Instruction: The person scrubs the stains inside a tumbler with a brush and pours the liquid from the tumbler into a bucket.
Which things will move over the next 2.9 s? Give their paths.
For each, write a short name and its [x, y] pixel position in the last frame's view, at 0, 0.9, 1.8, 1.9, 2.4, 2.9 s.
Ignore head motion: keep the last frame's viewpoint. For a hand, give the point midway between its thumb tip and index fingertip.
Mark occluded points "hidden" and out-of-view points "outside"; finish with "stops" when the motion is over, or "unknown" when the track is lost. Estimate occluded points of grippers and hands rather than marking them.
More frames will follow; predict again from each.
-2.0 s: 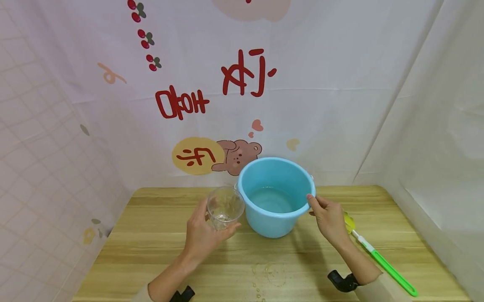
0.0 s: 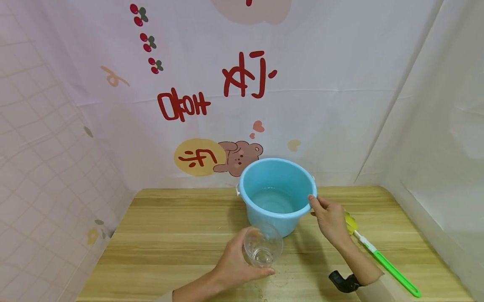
clear glass tumbler: [262, 246] [276, 255] [282, 260] stops
left hand: [268, 253] [282, 262] [286, 267] stops

